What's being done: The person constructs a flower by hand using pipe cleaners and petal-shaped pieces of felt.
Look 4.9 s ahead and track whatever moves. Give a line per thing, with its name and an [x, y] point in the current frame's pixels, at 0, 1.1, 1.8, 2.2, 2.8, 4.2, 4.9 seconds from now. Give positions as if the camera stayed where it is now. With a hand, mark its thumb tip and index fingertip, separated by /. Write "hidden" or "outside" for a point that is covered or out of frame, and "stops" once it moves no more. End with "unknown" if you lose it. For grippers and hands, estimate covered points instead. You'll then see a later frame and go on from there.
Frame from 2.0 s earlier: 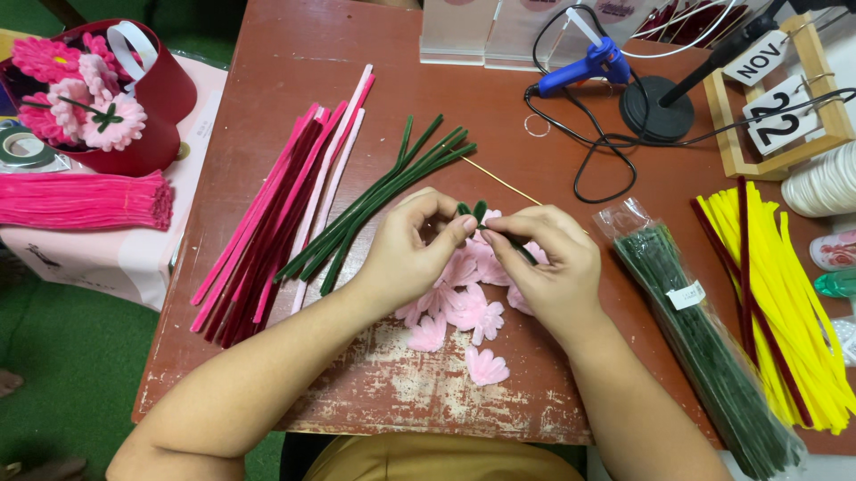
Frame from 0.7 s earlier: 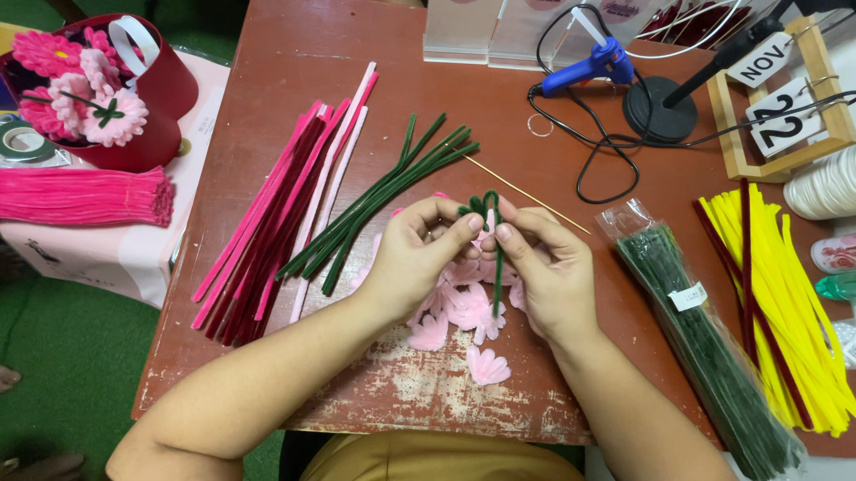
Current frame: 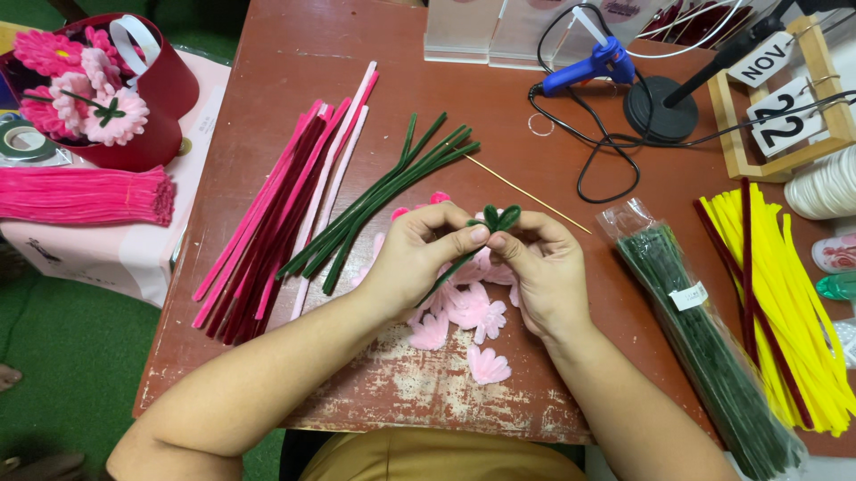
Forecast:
dark green pipe cleaner with leaf-shaped loops: [491, 230] [478, 248] [474, 236] [480, 237] [482, 245] [476, 241] [480, 264]
left hand: [485, 229]/[481, 229] [468, 225]/[470, 223] [465, 223]/[471, 207] [469, 219]/[480, 212] [473, 226]/[484, 220] [464, 242]/[463, 243] [464, 252]/[475, 248]
right hand: [492, 228]/[500, 220] [471, 248]/[474, 242] [502, 230]/[472, 238] [489, 240]/[476, 238] [495, 238]/[476, 236] [474, 248]/[479, 242] [484, 251]/[477, 257]

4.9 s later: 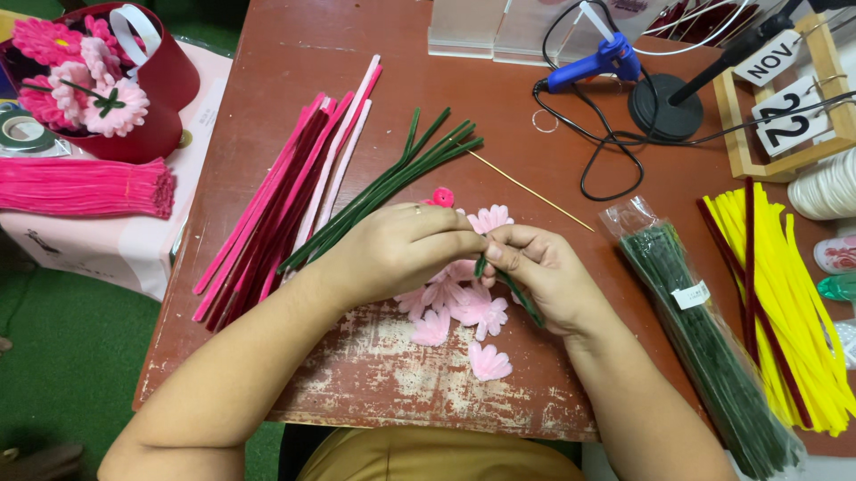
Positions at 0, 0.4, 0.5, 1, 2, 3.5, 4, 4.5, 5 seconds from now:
dark green pipe cleaner with leaf-shaped loops: [484, 261] [488, 235] [486, 230] [488, 226] [475, 219] [475, 232] [484, 229] [481, 216] [485, 225]
left hand: [469, 248]/[480, 244] [474, 232]/[478, 232] [475, 227]/[477, 232] [472, 206]/[474, 211] [463, 214]/[467, 210] [470, 238]/[466, 236] [476, 239]/[474, 234] [475, 217]/[473, 214] [481, 221]/[474, 221]
right hand: [487, 247]/[481, 254] [486, 237]/[489, 233] [487, 234]/[489, 231] [500, 221]/[492, 219] [489, 229]/[487, 213] [495, 229]/[492, 223] [498, 223]/[512, 224] [492, 228]/[492, 206] [490, 229]/[494, 216]

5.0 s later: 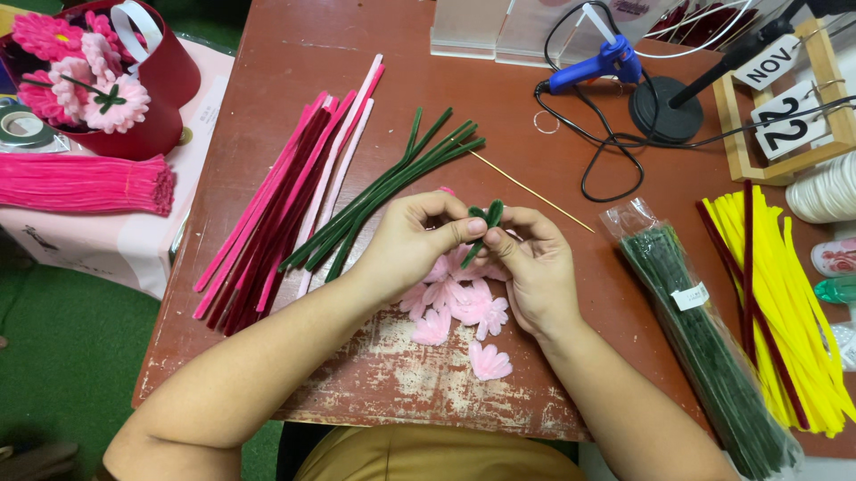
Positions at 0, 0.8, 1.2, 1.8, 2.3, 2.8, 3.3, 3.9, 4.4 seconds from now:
dark green pipe cleaner with leaf-shaped loops: [487, 224] [488, 225] [494, 228] [479, 231] [480, 230] [472, 238] [470, 245] [480, 237] [489, 260]
left hand: [483, 221]/[476, 221] [481, 208]/[481, 198] [481, 225]/[479, 228] [472, 210]/[476, 199] [476, 211]/[482, 197] [465, 210]/[472, 212] [467, 217]/[470, 221] [468, 218]/[471, 196] [468, 250]/[482, 243]
right hand: [492, 229]/[496, 216] [495, 224]/[491, 216] [503, 218]/[498, 212] [495, 227]/[477, 222] [484, 235]/[477, 225] [483, 236]/[475, 232] [483, 238]/[473, 235] [485, 236]/[481, 230] [492, 244]/[467, 244]

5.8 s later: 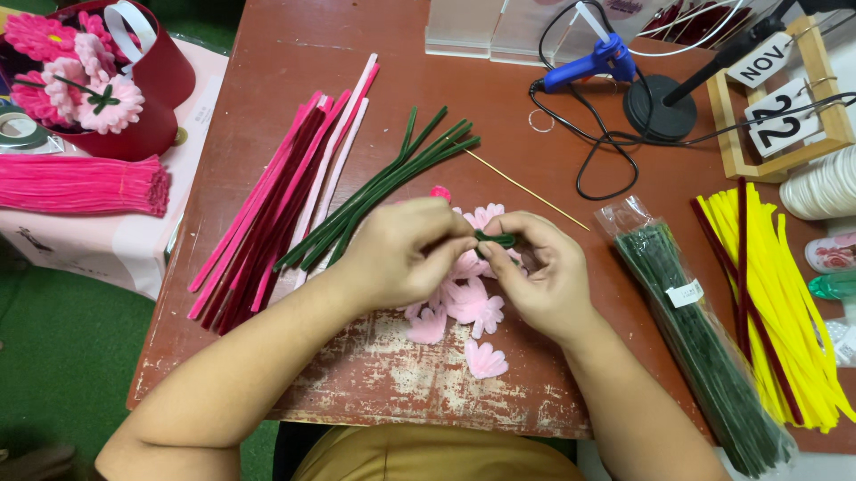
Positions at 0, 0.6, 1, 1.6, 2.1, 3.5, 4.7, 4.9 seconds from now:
dark green pipe cleaner with leaf-shaped loops: [487, 240] [485, 230] [481, 246] [482, 238] [478, 225] [472, 223] [477, 229] [482, 229]
left hand: [472, 240]/[473, 240] [472, 227]/[483, 214] [457, 245]/[470, 242] [467, 234]/[464, 235] [466, 212]/[468, 211] [457, 214]/[458, 214] [473, 222]/[471, 223] [472, 221]/[470, 223]
right hand: [483, 247]/[486, 231] [493, 232]/[484, 228] [484, 249]/[473, 243] [482, 238]/[486, 233] [474, 232]/[480, 219] [487, 221]/[487, 215] [475, 238]/[485, 220] [492, 228]/[496, 219]

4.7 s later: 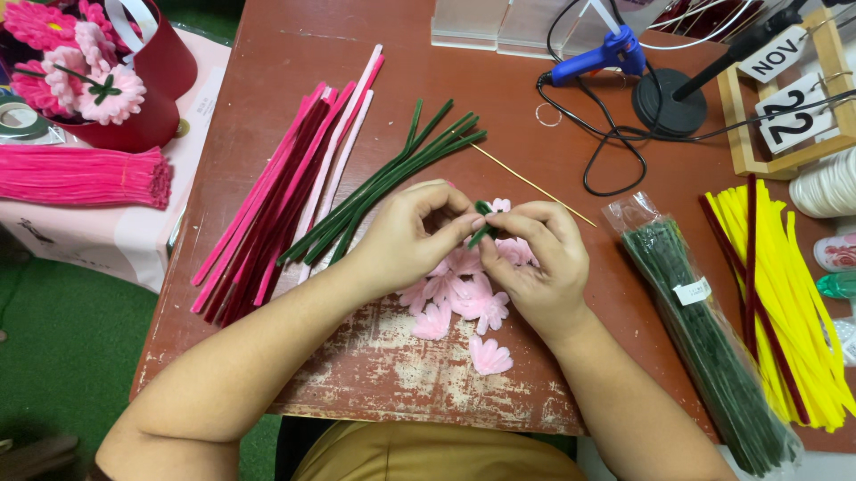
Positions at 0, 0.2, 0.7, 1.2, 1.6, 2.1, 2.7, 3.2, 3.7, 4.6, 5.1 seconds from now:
dark green pipe cleaner with leaf-shaped loops: [483, 224] [488, 224] [486, 222] [487, 218] [480, 216] [477, 215] [484, 221] [488, 217] [489, 251] [478, 231] [466, 222]
left hand: [479, 217]/[477, 218] [478, 216]/[476, 218] [469, 201]/[472, 209] [478, 218]/[481, 211] [472, 209]/[475, 208] [475, 209]/[476, 199] [484, 217]/[483, 205] [475, 201]/[484, 170] [485, 235]/[491, 235] [475, 225]/[477, 219] [465, 212]/[467, 206]
right hand: [481, 234]/[492, 215] [498, 223]/[503, 214] [500, 217]/[504, 211] [500, 218]/[508, 211] [487, 224]/[490, 213] [477, 226]/[483, 212] [490, 222]/[487, 221] [496, 219]/[495, 215] [488, 250]/[474, 247] [476, 242]/[464, 245] [469, 236]/[473, 223]

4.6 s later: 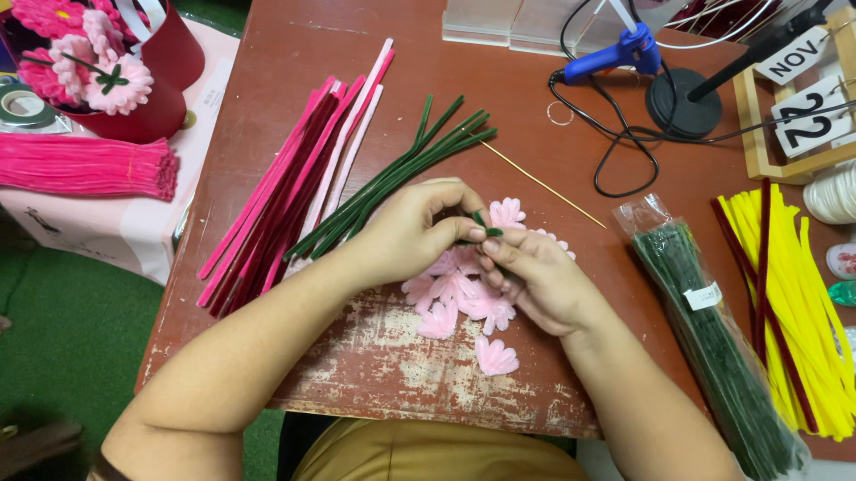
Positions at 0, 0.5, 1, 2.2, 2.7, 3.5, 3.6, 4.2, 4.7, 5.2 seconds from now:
dark green pipe cleaner with leaf-shaped loops: [488, 231] [477, 221] [492, 241] [486, 221] [499, 223] [511, 216] [512, 216] [495, 236] [499, 223] [513, 217]
left hand: [486, 225]/[488, 219] [475, 212]/[478, 206] [491, 233]/[493, 225] [481, 226]/[482, 170] [482, 217]/[480, 215] [490, 224]/[486, 239] [497, 228]/[494, 243] [492, 214]/[491, 211] [484, 206]/[478, 208] [493, 218]/[488, 232]
right hand: [486, 242]/[473, 245] [479, 236]/[484, 223] [495, 245]/[483, 245] [480, 247]/[482, 227] [490, 238]/[494, 219] [510, 216]/[516, 221] [516, 214]/[521, 220] [490, 234]/[495, 220] [501, 222]/[503, 212] [516, 215]/[515, 209]

